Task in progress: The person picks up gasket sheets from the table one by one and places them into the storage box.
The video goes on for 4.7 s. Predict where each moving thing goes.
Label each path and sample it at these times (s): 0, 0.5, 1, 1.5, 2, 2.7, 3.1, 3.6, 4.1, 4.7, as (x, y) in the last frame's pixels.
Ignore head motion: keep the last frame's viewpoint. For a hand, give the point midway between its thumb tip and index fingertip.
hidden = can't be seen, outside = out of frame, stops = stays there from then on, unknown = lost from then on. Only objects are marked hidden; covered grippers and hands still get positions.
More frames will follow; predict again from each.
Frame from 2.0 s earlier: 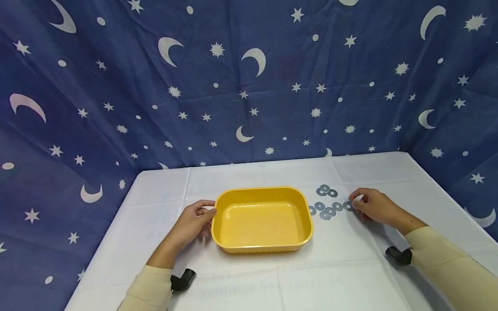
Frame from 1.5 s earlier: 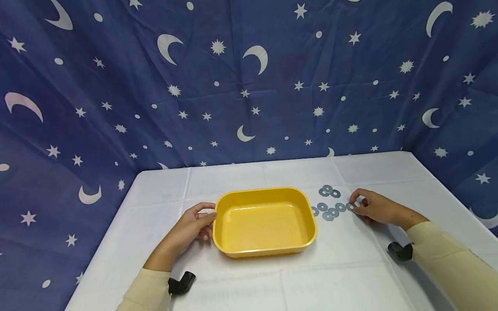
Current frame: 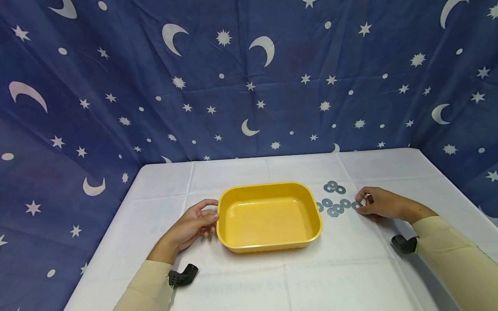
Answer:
gray metal ring gasket: (356, 206) (357, 206) (358, 206) (356, 206) (355, 206) (324, 205) (309, 206) (290, 215) (278, 220) (277, 226)
right hand: (355, 208) (356, 209) (357, 208) (355, 207) (353, 205) (323, 204) (308, 206) (289, 214) (277, 221) (275, 224)

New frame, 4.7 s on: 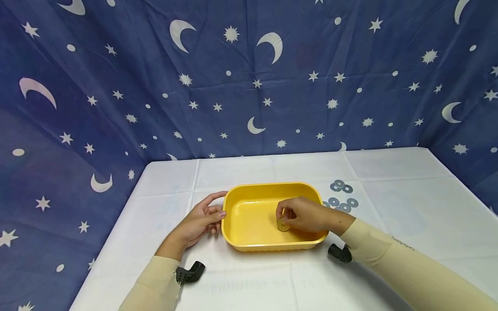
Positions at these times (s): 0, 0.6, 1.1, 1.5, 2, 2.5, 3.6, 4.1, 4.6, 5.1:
right hand: (282, 223) (280, 225) (281, 224) (281, 222) (279, 210) (306, 200) (342, 189) (346, 192) stops

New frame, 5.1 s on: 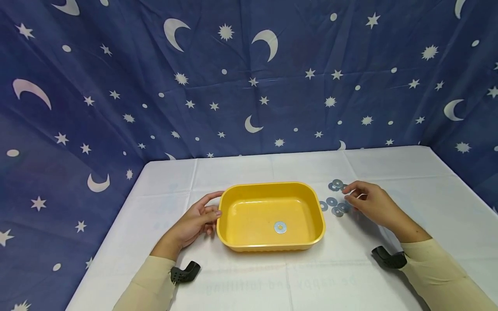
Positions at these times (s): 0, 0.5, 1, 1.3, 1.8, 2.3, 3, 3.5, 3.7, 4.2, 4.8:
right hand: (343, 196) (342, 200) (342, 203) (341, 207) (341, 209) (343, 210) (344, 209) (343, 207) (343, 206) (339, 204) (334, 206)

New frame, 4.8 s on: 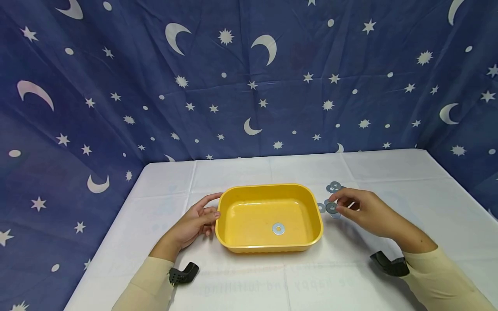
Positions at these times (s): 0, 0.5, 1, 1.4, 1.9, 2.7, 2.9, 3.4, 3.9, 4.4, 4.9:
gray metal ring gasket: (331, 208) (327, 213) (322, 217) (318, 220) (309, 219) (294, 218) (292, 221) (289, 225) stops
right hand: (332, 207) (326, 211) (321, 217) (317, 221) (308, 220) (293, 217) (292, 221) (288, 225) stops

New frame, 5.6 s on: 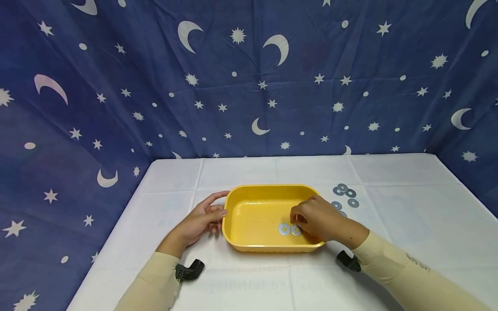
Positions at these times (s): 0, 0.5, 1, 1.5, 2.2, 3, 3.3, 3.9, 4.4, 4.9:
right hand: (295, 223) (294, 220) (295, 214) (314, 192) (329, 187) (328, 200) (328, 204) (326, 209) stops

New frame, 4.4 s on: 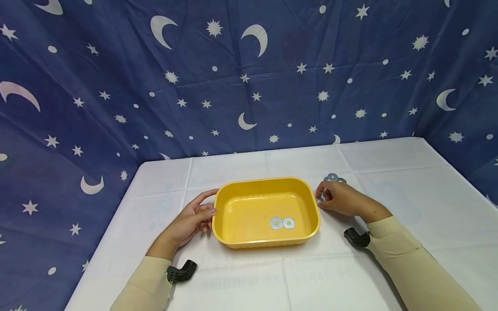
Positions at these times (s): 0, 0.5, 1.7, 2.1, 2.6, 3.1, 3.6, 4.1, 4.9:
gray metal ring gasket: (320, 199) (321, 200) (323, 199) (323, 199) (322, 193) (314, 192) (301, 199) (287, 204) (282, 210)
right hand: (317, 201) (318, 202) (320, 199) (321, 195) (320, 189) (313, 190) (300, 198) (286, 201) (280, 209)

